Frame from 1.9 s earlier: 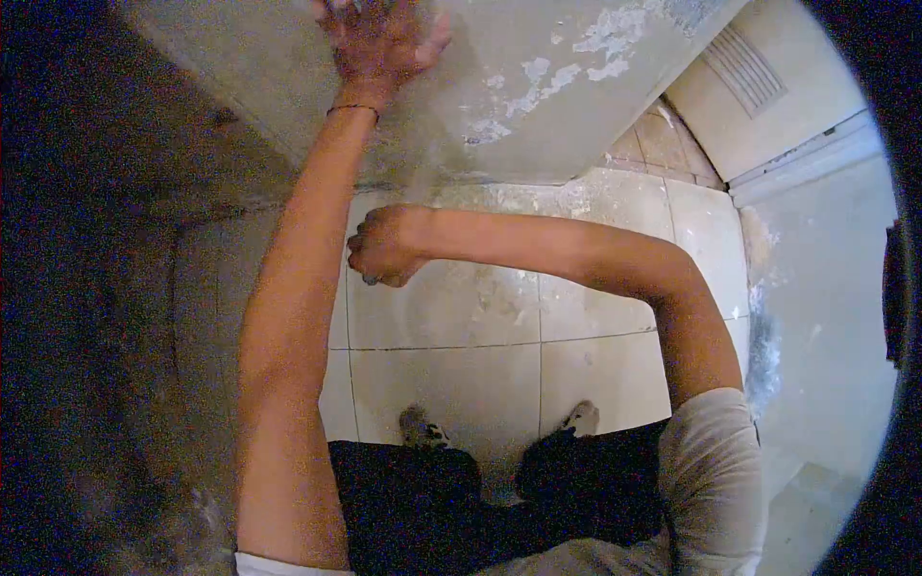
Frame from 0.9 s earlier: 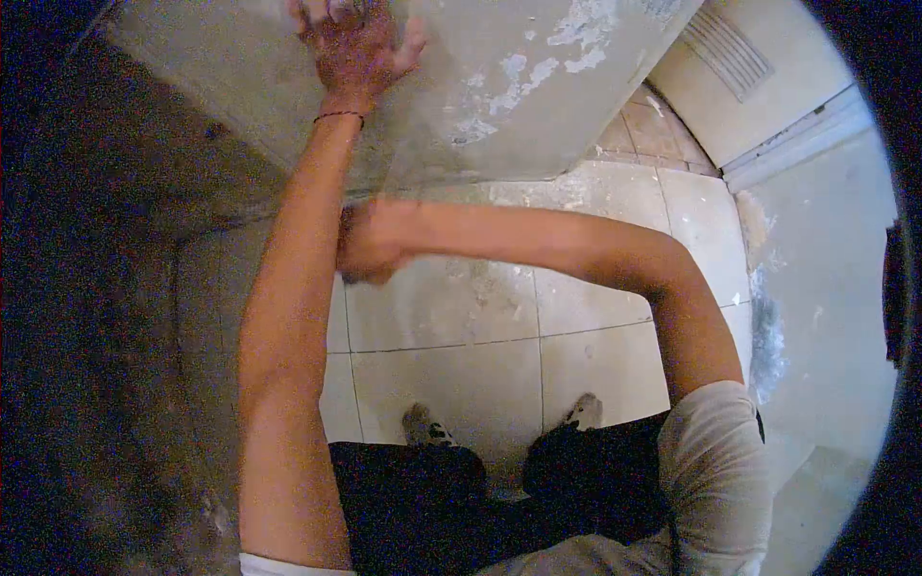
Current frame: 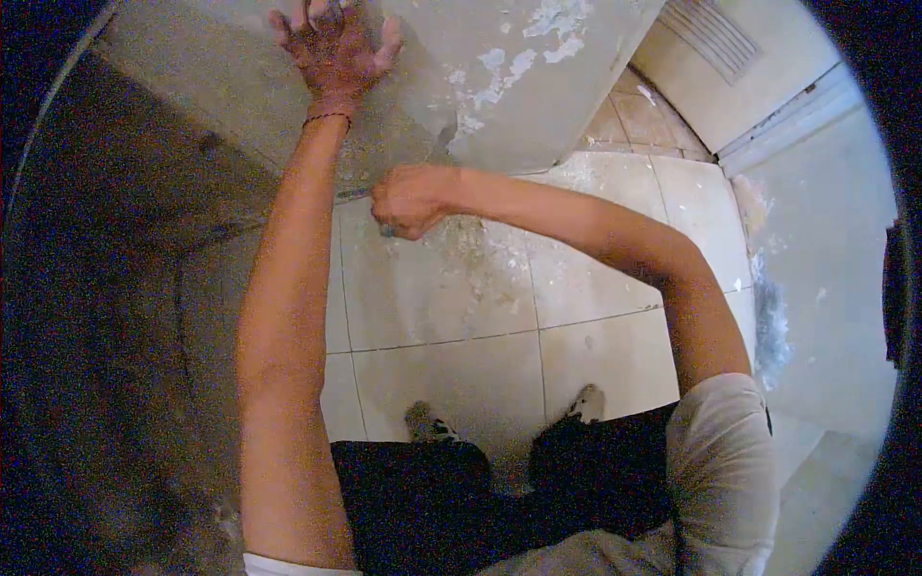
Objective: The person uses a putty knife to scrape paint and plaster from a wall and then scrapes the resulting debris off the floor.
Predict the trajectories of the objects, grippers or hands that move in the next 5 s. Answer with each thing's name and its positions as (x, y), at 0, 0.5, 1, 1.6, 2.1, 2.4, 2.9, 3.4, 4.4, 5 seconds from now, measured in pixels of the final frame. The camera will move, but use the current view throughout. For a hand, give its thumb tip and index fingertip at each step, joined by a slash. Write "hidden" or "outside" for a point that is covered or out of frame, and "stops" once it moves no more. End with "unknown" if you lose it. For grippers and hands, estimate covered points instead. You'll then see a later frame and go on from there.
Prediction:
putty knife: (436, 156) (402, 192) (399, 207) (385, 215) (394, 201) (394, 205) (428, 160) (388, 205) (422, 194) (447, 169)
right hand: (406, 232)/(397, 218) (394, 258)/(384, 247) (388, 271)/(379, 261) (355, 269)/(351, 258) (363, 253)/(363, 245) (365, 248)/(365, 239) (382, 227)/(382, 217) (362, 260)/(361, 250) (396, 255)/(392, 243) (406, 231)/(411, 220)

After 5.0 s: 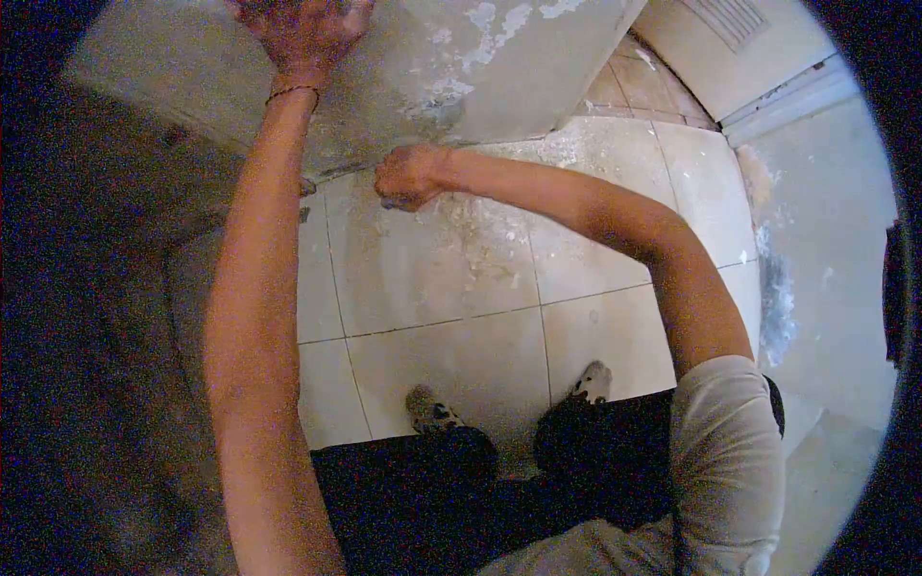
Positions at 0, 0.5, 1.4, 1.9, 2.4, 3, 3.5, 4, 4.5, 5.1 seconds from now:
putty knife: (436, 137) (406, 176) (414, 161) (405, 173) (422, 161) (380, 172) (405, 128) (360, 176) (385, 130) (397, 142)
right hand: (395, 206)/(400, 194) (391, 238)/(391, 228) (377, 225)/(377, 216) (391, 230)/(389, 222) (404, 227)/(402, 217) (359, 235)/(362, 225) (357, 202)/(356, 193) (327, 224)/(311, 217) (334, 209)/(331, 201) (356, 223)/(353, 212)

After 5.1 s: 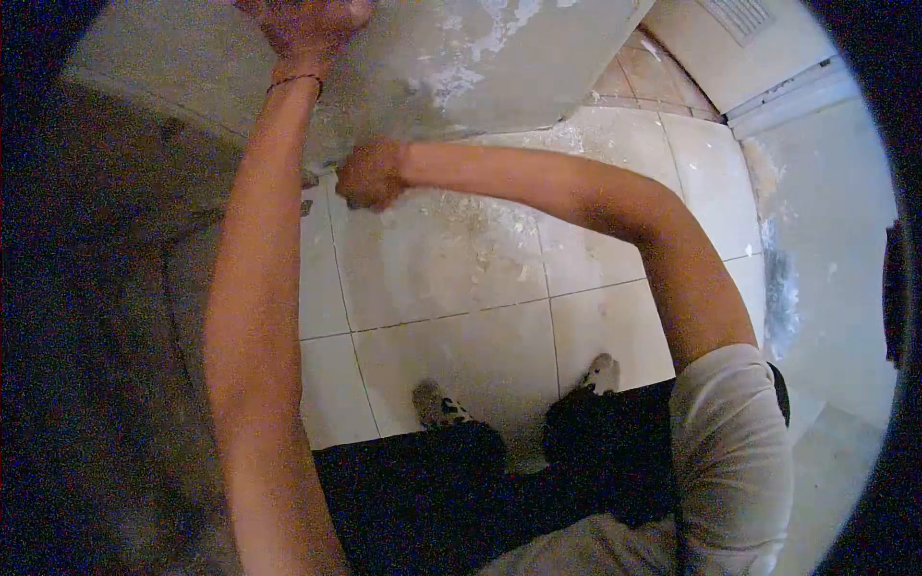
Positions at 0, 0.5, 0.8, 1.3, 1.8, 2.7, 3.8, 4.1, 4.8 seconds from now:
putty knife: (403, 132) (407, 142) (405, 158) (443, 135) (396, 147) (304, 96) (286, 85) (278, 111) (302, 100)
left hand: outside outside outside outside outside (213, 27)/(155, 3) (198, 38)/(143, 20) stops
right hand: (362, 216)/(358, 204) (374, 209)/(373, 200) (392, 216)/(386, 208) (411, 200)/(408, 188) (377, 174)/(387, 165) (251, 73)/(291, 99) (254, 73)/(286, 96) (244, 99)/(281, 109) (250, 98)/(282, 110)

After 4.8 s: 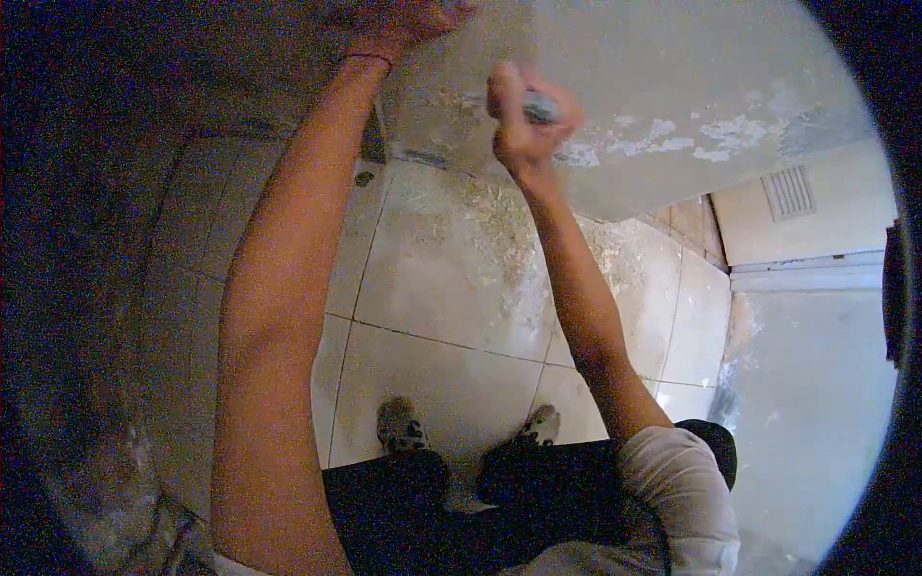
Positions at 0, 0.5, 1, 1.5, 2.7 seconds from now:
putty knife: (524, 107) (498, 93) (493, 89) (534, 118) (468, 82)
right hand: (486, 66)/(492, 96) (475, 59)/(484, 87) (469, 56)/(475, 84) (485, 81)/(486, 107) (418, 49)/(422, 67)

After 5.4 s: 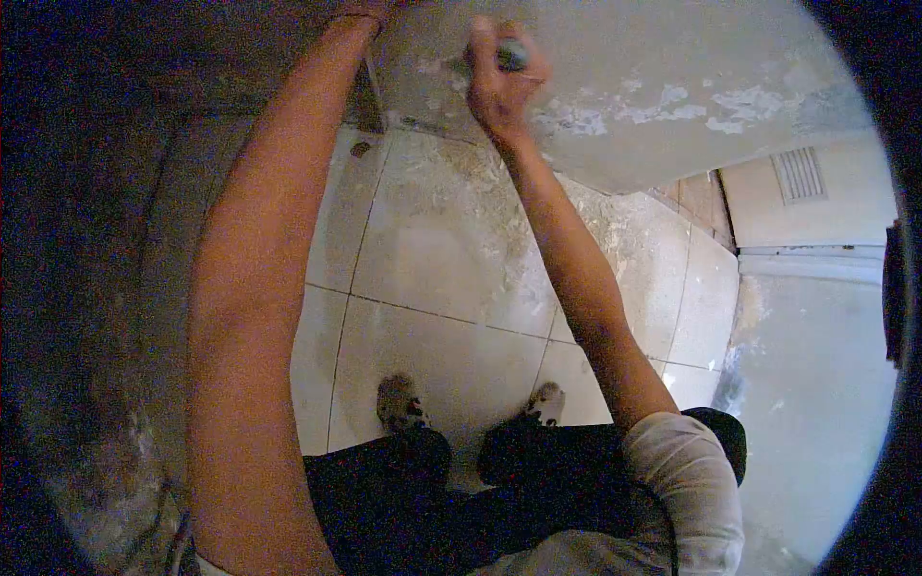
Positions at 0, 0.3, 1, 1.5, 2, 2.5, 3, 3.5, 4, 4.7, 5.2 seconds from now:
putty knife: (500, 56) (450, 52) (456, 107) (478, 112) (438, 133) (490, 113) (442, 149) (495, 119) (472, 150) (466, 141) (513, 107)
right hand: (462, 25)/(467, 44) (405, 28)/(424, 37) (396, 174)/(388, 162) (395, 174)/(387, 162) (392, 199)/(378, 188) (413, 182)/(406, 170) (399, 215)/(389, 204) (424, 182)/(420, 172) (431, 203)/(426, 191) (417, 195)/(412, 183) (418, 191)/(406, 177)

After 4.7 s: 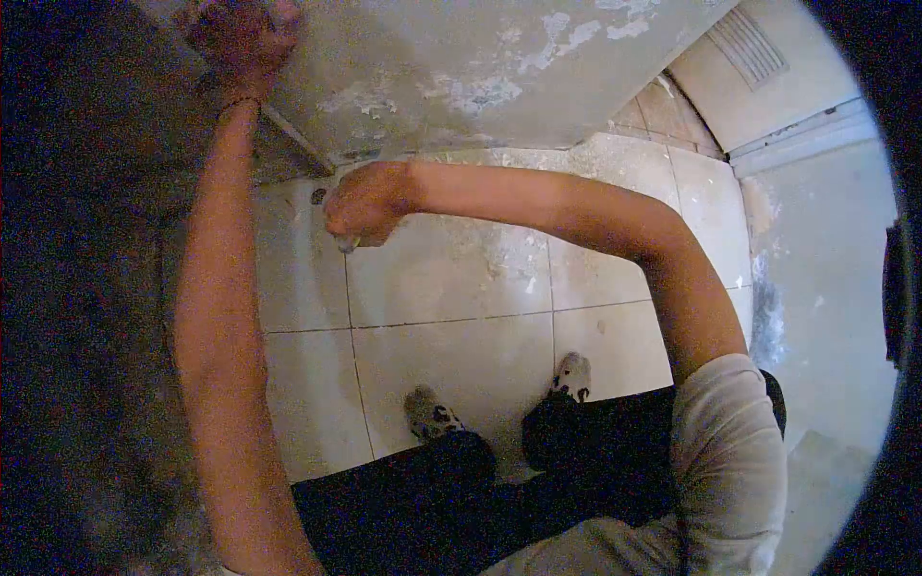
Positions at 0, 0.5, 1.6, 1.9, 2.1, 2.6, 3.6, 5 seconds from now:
putty knife: (392, 154) (421, 106) (397, 145) (412, 142) (413, 119) (384, 137) (435, 60) (354, 127)
right hand: (366, 221)/(359, 212) (365, 216)/(352, 208) (379, 221)/(370, 212) (385, 223)/(376, 212) (384, 209)/(376, 199) (348, 214)/(351, 189) (417, 33)/(431, 55) (301, 205)/(291, 189)

